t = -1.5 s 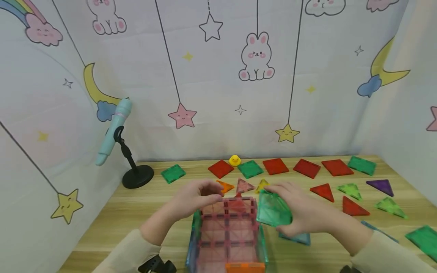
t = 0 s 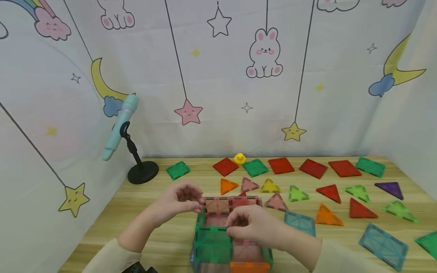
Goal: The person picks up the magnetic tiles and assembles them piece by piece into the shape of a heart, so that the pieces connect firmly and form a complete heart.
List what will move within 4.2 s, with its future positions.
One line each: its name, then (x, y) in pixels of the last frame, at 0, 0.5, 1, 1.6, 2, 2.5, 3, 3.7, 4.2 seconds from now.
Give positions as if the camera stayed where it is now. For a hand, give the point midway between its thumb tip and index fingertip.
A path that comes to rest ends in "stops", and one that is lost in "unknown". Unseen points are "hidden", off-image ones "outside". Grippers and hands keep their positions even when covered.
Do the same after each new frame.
green square tile: (213, 246) (209, 266) stops
green square tile: (178, 170) (178, 170) (178, 170) (180, 183) (199, 185) (215, 212) stops
blue square tile: (300, 224) (300, 224) (300, 224) (300, 224) (301, 227) (300, 227) (280, 207) (246, 208) (246, 208)
left hand: (198, 199) (189, 187) (177, 179) (176, 185) (194, 186) (214, 208) stops
right hand: (224, 227) (219, 261) (249, 224) (291, 217) (289, 215) (292, 232) (275, 209) (272, 204) (358, 232)

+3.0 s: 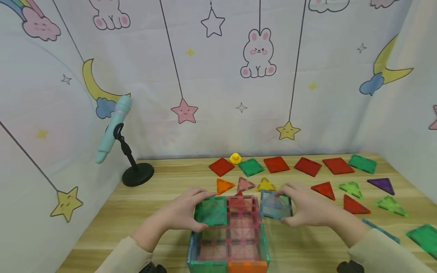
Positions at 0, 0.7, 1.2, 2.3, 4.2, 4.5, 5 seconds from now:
blue square tile: (276, 206) (242, 206) stops
blue square tile: (382, 231) (382, 231) (375, 242) (249, 243) (248, 248) stops
green square tile: (424, 239) (424, 239) (424, 239) (424, 239) (383, 228) (302, 205) (220, 240)
left hand: (210, 208) (210, 208) (210, 207) (209, 207) (210, 206) (216, 206) (203, 200)
right hand: (271, 208) (268, 203) (352, 228) (233, 238) (353, 216) (291, 206) (214, 236)

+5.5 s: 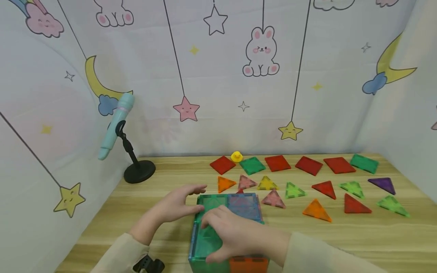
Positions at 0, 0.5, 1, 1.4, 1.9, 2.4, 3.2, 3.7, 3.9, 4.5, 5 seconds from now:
magnetic tile box: (229, 235) (229, 235) (229, 235) (229, 233) (199, 228) (182, 233) (182, 233) (176, 224) (170, 215) stops
green square tile: (209, 266) (209, 266) (209, 266) (209, 266) (179, 257) (155, 263) (156, 264) (153, 254) (152, 251) (149, 241) (149, 241)
green square tile: (212, 204) (212, 204) (212, 204) (212, 204) (188, 202) (173, 207) (175, 200) (169, 198) (162, 192) stops
blue square tile: (244, 206) (244, 206) (244, 206) (244, 206) (218, 201) (203, 209) (204, 208) (197, 198) (190, 189) stops
blue square tile: (251, 246) (251, 246) (251, 246) (251, 246) (216, 228) (194, 240) (197, 239) (197, 235) (194, 223) (183, 217) (183, 217)
green square tile: (210, 240) (214, 239) (209, 239) (210, 240) (180, 231) (160, 237) (156, 251) (151, 223) (146, 217) (152, 217) (152, 217)
red triangle tile: (240, 191) (240, 191) (240, 191) (240, 191) (240, 191) (240, 191) (243, 201) (249, 201) (249, 201) (248, 198) (255, 211)
pink triangle tile: (274, 199) (274, 199) (274, 199) (274, 199) (274, 199) (274, 199) (274, 199) (268, 198) (272, 199) (262, 204) (268, 212)
orange triangle tile: (317, 211) (317, 211) (317, 211) (317, 211) (317, 211) (317, 211) (317, 211) (317, 211) (317, 211) (317, 211) (293, 210)
left hand: (203, 195) (205, 199) (204, 198) (203, 199) (184, 196) (174, 203) (198, 225) (208, 242) (210, 229) (255, 210) (257, 213)
right hand: (201, 240) (220, 234) (216, 235) (251, 218) (222, 225) (223, 195) (244, 201) (260, 202) (265, 205) (264, 204) (281, 212)

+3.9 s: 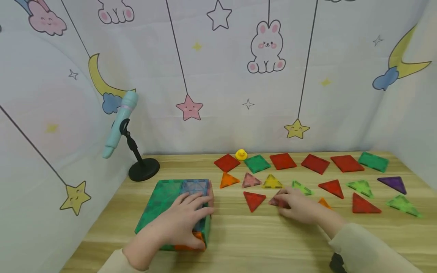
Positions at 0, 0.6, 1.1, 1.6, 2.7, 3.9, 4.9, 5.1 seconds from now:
green square tile: (157, 250) (154, 240) stops
blue square tile: (199, 223) (187, 216) stops
red triangle tile: (253, 200) (252, 197) (260, 210) (260, 218) (252, 200) (252, 202) stops
pink triangle tile: (278, 200) (268, 205) (275, 213) (274, 220) (260, 211) (260, 212) stops
orange triangle tile: (324, 202) (324, 202) (300, 213) (287, 215) (261, 229) (263, 231) stops
light green triangle tile: (300, 188) (300, 188) (300, 188) (300, 188) (298, 188) (276, 193) (288, 237) (289, 237)
yellow triangle tile: (272, 182) (272, 182) (272, 182) (272, 182) (272, 182) (264, 191) (285, 216) (285, 216)
pink triangle tile: (251, 180) (251, 180) (251, 180) (251, 180) (251, 180) (257, 181) (281, 203) (281, 204)
left hand: (215, 229) (260, 209) (262, 212) (263, 218) (252, 193) stops
right hand: (270, 204) (270, 203) (287, 212) (272, 216) (291, 185) (265, 195) (274, 199) (275, 198)

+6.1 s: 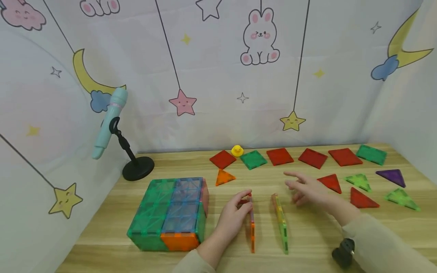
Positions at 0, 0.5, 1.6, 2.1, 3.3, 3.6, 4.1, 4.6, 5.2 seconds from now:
red square tile: (280, 156) (280, 157) (260, 192) (265, 198) (269, 200) stops
green square tile: (253, 159) (253, 159) (253, 159) (253, 159) (253, 159) (272, 171) (279, 180) (265, 204) (267, 209)
right hand: (279, 176) (277, 168) (260, 183) (262, 188) (257, 169) (270, 179) (277, 183) (267, 204) (265, 207)

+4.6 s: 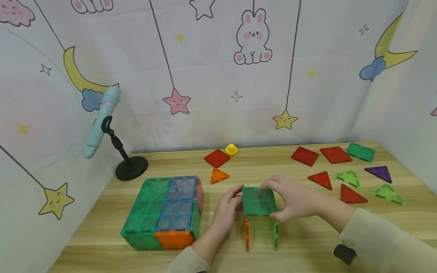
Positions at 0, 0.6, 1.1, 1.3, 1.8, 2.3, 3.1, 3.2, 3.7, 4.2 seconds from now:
green square tile: (141, 241) (141, 241) (141, 241) (141, 241) (137, 234) stops
blue square tile: (175, 215) (175, 215) (175, 215) (175, 215) (171, 209) stops
green square tile: (143, 216) (143, 216) (143, 216) (143, 216) (140, 210) stops
orange triangle tile: (218, 176) (218, 176) (218, 176) (218, 176) (219, 176) (234, 181) (246, 174) stops
red square tile: (217, 158) (217, 158) (217, 158) (217, 158) (217, 158) (217, 158) (220, 163) (223, 165) (229, 173) (230, 175)
left hand: (238, 188) (239, 190) (241, 189) (231, 182) (228, 184) (233, 184) (223, 166) (222, 166) (226, 172) (225, 176)
right hand: (260, 200) (259, 204) (263, 202) (264, 203) (268, 204) (277, 191) (290, 198) (289, 197) (287, 197) (289, 192)

